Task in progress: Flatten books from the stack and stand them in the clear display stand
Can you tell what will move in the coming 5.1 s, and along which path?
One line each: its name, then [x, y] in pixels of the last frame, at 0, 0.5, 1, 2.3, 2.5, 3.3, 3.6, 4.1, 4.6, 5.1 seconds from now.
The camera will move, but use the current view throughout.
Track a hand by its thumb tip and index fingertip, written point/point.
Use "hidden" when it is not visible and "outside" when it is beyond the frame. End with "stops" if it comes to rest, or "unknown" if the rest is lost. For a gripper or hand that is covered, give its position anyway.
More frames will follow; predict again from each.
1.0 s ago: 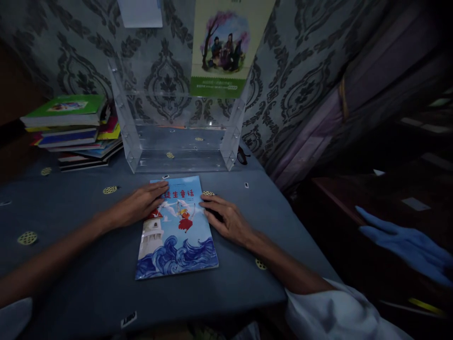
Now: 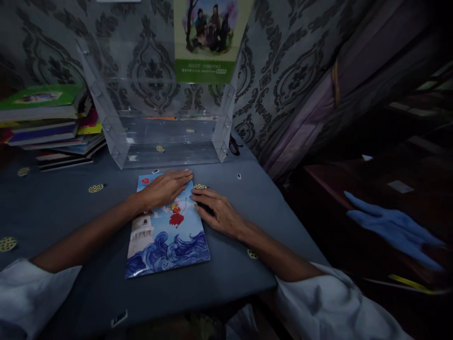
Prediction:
blue illustrated fairy tale book: [167, 219] [167, 219] [166, 219] [165, 217] [165, 219] [161, 221] [159, 224] [154, 226] [156, 218] [163, 219]
left hand: [187, 187]/[194, 179] [187, 196]/[197, 191] [187, 205]/[196, 197] [190, 246]/[203, 232] [189, 255]/[207, 243] [170, 307]/[184, 269] [136, 311]/[151, 278] [122, 315]/[137, 283] [121, 303]/[139, 279] [121, 297]/[142, 276]
right hand: [195, 207]/[186, 199] [196, 207]/[186, 200] [198, 215]/[186, 207] [208, 262]/[193, 249] [212, 276]/[196, 261] [214, 286]/[198, 280] [213, 286]/[196, 281] [169, 302]/[150, 283] [130, 262]/[120, 256] [141, 198]/[131, 196]

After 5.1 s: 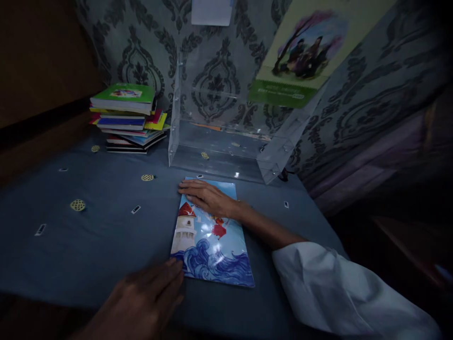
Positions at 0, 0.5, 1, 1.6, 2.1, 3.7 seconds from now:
left hand: [176, 294]/[186, 278] [182, 289]/[187, 277] [190, 225]/[195, 215] [209, 196]/[212, 186] [220, 197]/[225, 186] [236, 232]/[244, 221]
right hand: [186, 198]/[176, 193] [204, 196]/[198, 184] [223, 200]/[218, 188] [225, 201]/[222, 189] [230, 214]/[225, 197] [248, 266]/[234, 242]

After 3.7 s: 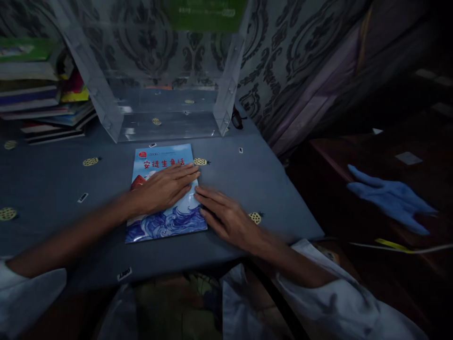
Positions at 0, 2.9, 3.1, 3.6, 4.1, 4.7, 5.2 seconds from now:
blue illustrated fairy tale book: [165, 190] [165, 196] [159, 197] stops
left hand: [190, 187]/[200, 175] [169, 150]/[165, 147] [159, 149]/[161, 149] [124, 180]/[127, 164] [155, 168]/[161, 154] [179, 158]/[187, 150] [178, 172]/[188, 162]
right hand: [201, 211]/[188, 196] [182, 210]/[193, 207] [183, 211]/[192, 204] [179, 190]/[177, 171] [176, 184]/[174, 165] [176, 183]/[172, 165] [184, 188]/[176, 173]

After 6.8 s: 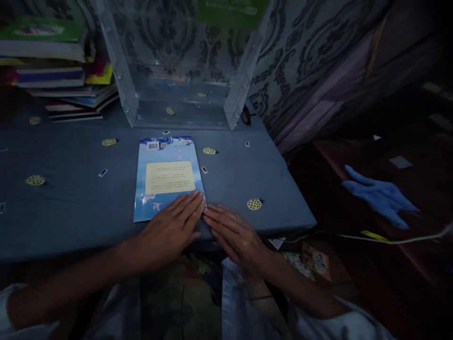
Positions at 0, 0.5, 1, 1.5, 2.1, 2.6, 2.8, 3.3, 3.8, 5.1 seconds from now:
blue illustrated fairy tale book: [168, 177] [167, 175] [167, 175] [168, 174] [170, 176] [171, 177] [172, 198] [173, 218] [165, 133] [181, 151]
left hand: [199, 231]/[206, 204] [170, 238]/[176, 207] [142, 222]/[162, 209] [185, 215]/[199, 206] [169, 165]/[175, 156] [147, 166]/[156, 154] [144, 188]/[158, 172] [142, 207]/[157, 188] [104, 127]/[140, 141] [168, 124]/[169, 125]
right hand: [215, 230]/[200, 217] [213, 229]/[196, 217] [184, 228]/[170, 222] [210, 221]/[196, 218] [192, 180]/[183, 170] [196, 173]/[184, 162] [206, 223]/[192, 185] [204, 227]/[187, 218] [200, 130]/[202, 151] [207, 128]/[200, 129]

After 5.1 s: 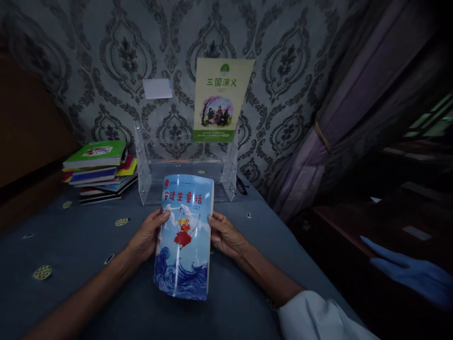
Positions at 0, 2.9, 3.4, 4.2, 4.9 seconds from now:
blue illustrated fairy tale book: [185, 236] [200, 204] [184, 214] [185, 206] [191, 245]
left hand: [174, 211]/[175, 209] [166, 213]/[172, 208] [169, 213]/[168, 221] [170, 206]/[168, 209] [166, 244]/[182, 235]

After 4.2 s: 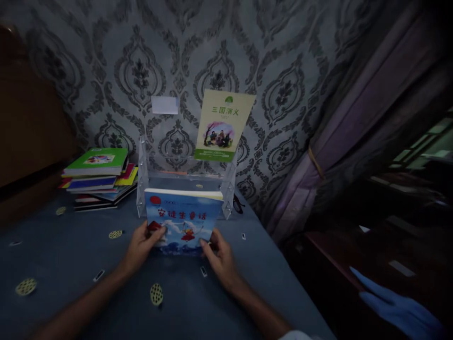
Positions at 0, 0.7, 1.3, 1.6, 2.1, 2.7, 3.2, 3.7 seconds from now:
blue illustrated fairy tale book: [182, 225] [184, 265] [184, 272] [184, 273] [188, 262] [226, 120] [226, 94] [221, 113]
left hand: [168, 226]/[164, 226] [159, 263]/[176, 254] [157, 269]/[177, 263] [156, 271]/[177, 262] [163, 258]/[176, 245] [212, 114]/[206, 113] [219, 81]/[214, 83] [215, 100]/[209, 100]
right hand: [201, 239]/[197, 235] [199, 255]/[196, 247] [176, 253]/[164, 239] [176, 244]/[172, 228] [221, 273]/[208, 248] [243, 140]/[242, 139] [244, 110]/[244, 104] [238, 123]/[237, 120]

